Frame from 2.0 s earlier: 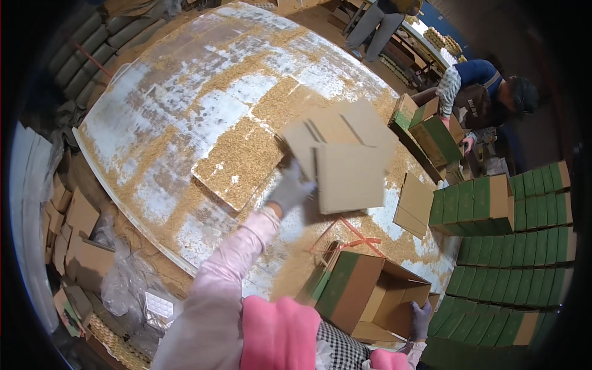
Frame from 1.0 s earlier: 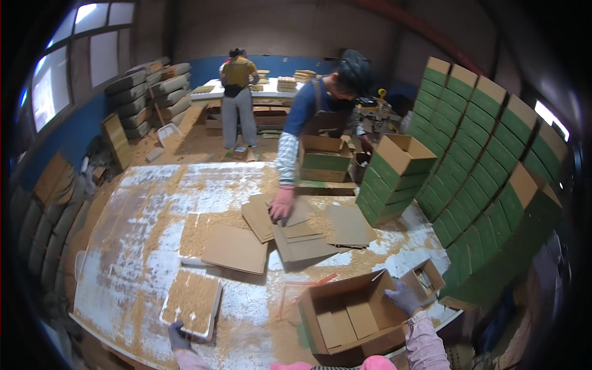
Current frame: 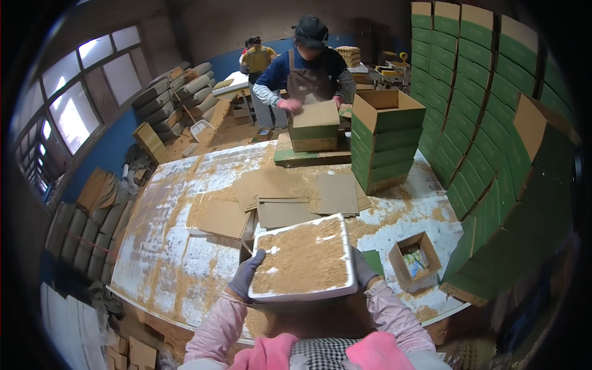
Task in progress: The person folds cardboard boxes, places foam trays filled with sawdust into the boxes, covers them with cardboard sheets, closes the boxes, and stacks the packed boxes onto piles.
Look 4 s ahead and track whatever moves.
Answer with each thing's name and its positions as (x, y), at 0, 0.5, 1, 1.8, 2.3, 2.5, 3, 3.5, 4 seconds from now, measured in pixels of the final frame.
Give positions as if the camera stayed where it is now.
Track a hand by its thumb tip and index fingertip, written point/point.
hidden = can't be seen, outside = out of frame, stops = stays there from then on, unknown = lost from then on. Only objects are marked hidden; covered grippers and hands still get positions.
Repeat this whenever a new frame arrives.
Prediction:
green and brown cardboard box: (248, 252) (294, 261) (286, 261) (313, 273) stops
foam tray of sawdust: (302, 259) (298, 276) (298, 276) (298, 276) hidden hidden hidden hidden hidden
brown cardboard sheet: (224, 219) (224, 219) (237, 222) (224, 227) (262, 253) (278, 271) (301, 281) (304, 284) (294, 281)
left hand: (262, 250)/(276, 255) (265, 253)/(257, 233) (242, 228)/(244, 220) (227, 258)/(222, 249) (279, 282)/(288, 273) (315, 302)/(315, 294) (283, 292)/(282, 294) (281, 293)/(278, 298) (256, 276)/(245, 257)
right hand: (340, 258)/(337, 251) (359, 266)/(354, 257) (351, 271)/(348, 261) (405, 265)/(408, 262) (322, 278)/(321, 273) (318, 268)/(316, 253) (311, 289)/(307, 265) (314, 286)/(316, 273) (349, 245)/(353, 235)

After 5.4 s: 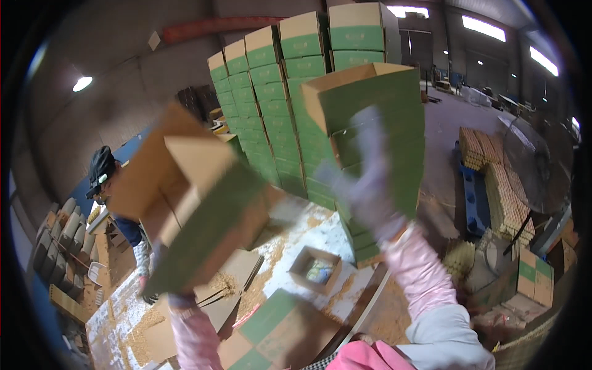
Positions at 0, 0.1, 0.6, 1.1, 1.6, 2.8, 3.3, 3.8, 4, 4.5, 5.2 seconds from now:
green and brown cardboard box: (196, 199) (202, 133) (335, 67) (312, 68) (357, 62) hidden hidden (455, 62) (451, 64) (448, 53) (454, 51)
stack of green boxes: (375, 162) (375, 162) (375, 162) (375, 162) (375, 162) (386, 160) (375, 223) (435, 172) (427, 173) (425, 165) (433, 143)
left hand: (174, 260)/(166, 248) (174, 191)/(175, 179) (297, 102)/(301, 96) (293, 112)/(295, 106) (307, 81)/(326, 88) (346, 229)/(346, 218) (370, 255)/(369, 248) (387, 262)/(380, 263) (370, 248)/(363, 255) (374, 239)/(363, 248) (402, 219)/(381, 224)
right hand: (326, 173)/(358, 129) (393, 101)/(446, 80) (419, 109)/(426, 87) (418, 106)/(411, 88) (432, 116)/(427, 103) (328, 124)/(309, 96) (371, 150)/(371, 114) (489, 155)/(486, 138) (494, 144)/(493, 129) (453, 131)/(459, 117) (468, 112)/(471, 108)

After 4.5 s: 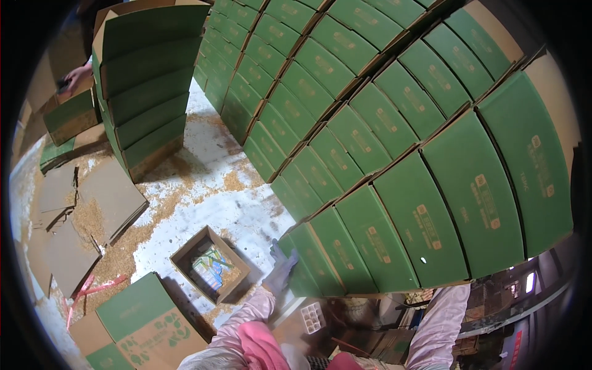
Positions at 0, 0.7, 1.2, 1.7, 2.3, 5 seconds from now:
green and brown cardboard box: (535, 157) (517, 145) (487, 125) hidden hidden hidden
green and brown cardboard box: (139, 331) (139, 331) (139, 331) (139, 331) (135, 345) (118, 342)
stack of green boxes: (421, 222) (451, 185) (366, 270) stops
left hand: (294, 250)/(271, 244) (336, 240)/(306, 229) (334, 231)/(312, 225) (333, 273)/(328, 262) outside/(134, 369) unknown
right hand: (478, 218)/(487, 207) (480, 197)/(481, 193) (466, 190)/(465, 186) (455, 214)/(456, 203) (216, 364)/(205, 325) (203, 327)/(198, 321)

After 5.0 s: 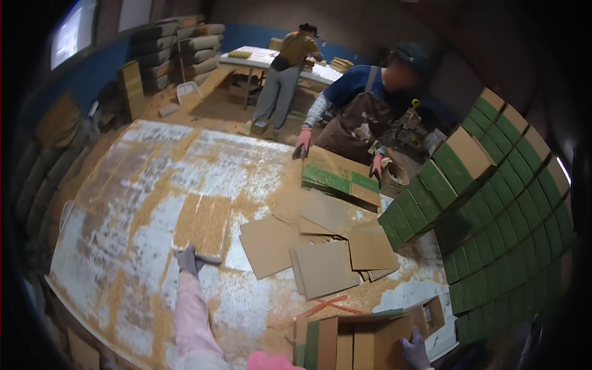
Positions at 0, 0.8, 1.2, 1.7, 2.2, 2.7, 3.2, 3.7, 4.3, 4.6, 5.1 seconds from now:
green and brown cardboard box: (356, 342) (365, 353) (317, 334) (361, 354) (382, 357) stops
foam tray of sawdust: (203, 227) (206, 312) (371, 327) (347, 353) stops
brown cardboard sheet: (372, 246) (372, 246) (372, 246) (372, 246) (357, 248) (408, 314) (356, 298) (339, 297) (308, 287) (318, 285) (366, 303)
left hand: (183, 248)/(179, 242) (163, 330)/(166, 313) (341, 339)/(334, 331) (315, 357)/(295, 340) (305, 363)/(284, 343) (345, 345)/(354, 330) (300, 355)/(311, 328) (292, 346)/(293, 326) (268, 351)/(269, 324) (272, 347)/(275, 322) (307, 357)/(319, 342)
right hand: (399, 346)/(397, 342) (387, 336)/(390, 323) (390, 327)/(377, 321) (379, 327)/(375, 315) (334, 269)/(345, 252) (374, 346)/(371, 343) (387, 317)/(395, 310) (391, 316)/(392, 309) (405, 314)/(407, 310) (415, 313)/(421, 303) (420, 319)/(419, 315)

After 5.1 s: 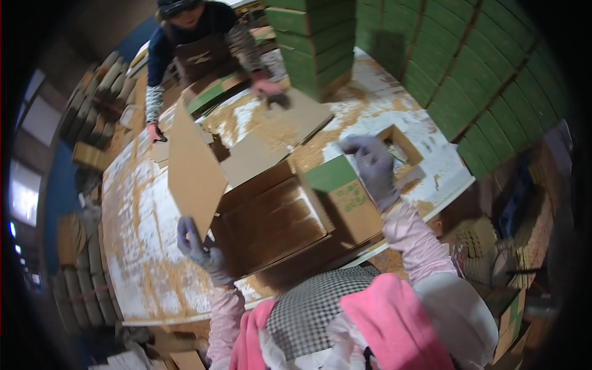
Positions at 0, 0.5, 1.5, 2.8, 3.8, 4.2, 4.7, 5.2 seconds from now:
green and brown cardboard box: (270, 220) (270, 220) (344, 177) hidden hidden hidden hidden hidden
brown cardboard sheet: (192, 171) (275, 228) (338, 185) hidden hidden hidden hidden hidden
small open box of leaflets: (400, 155) (400, 155) (400, 155) (400, 155) (400, 155) (439, 174) (429, 258) (417, 225)
left hand: (203, 235)/(190, 218) (256, 266)/(260, 247) (271, 194)/(277, 182) unknown
right hand: (350, 159)/(345, 155) (288, 237)/(284, 223) (383, 171)/(382, 153) unknown

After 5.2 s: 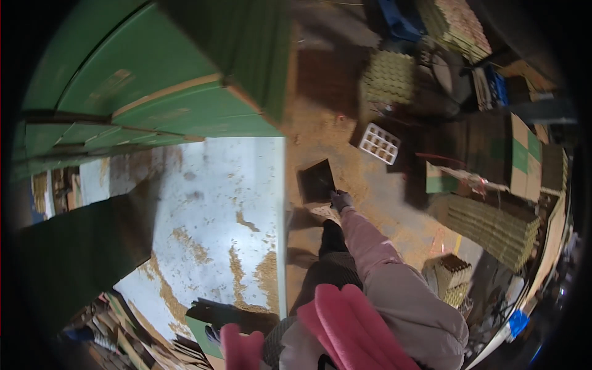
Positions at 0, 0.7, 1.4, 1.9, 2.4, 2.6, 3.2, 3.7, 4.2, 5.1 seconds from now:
pile of cardboard sheets: (190, 351) (190, 351) (190, 351) (213, 344) (187, 349) (190, 354) (185, 347) outside outside outside
left hand: (237, 330)/(219, 324) (231, 330)/(217, 324) outside outside (204, 361)/(216, 366) outside (196, 354)/(190, 359) outside outside outside/(314, 369)
right hand: (331, 193)/(334, 196) (358, 197)/(359, 201) (240, 283)/(227, 271) (180, 323)/(186, 321) (192, 339)/(186, 337) (182, 338)/(169, 326) (176, 328)/(171, 329) outside outside (221, 369)/(218, 367)

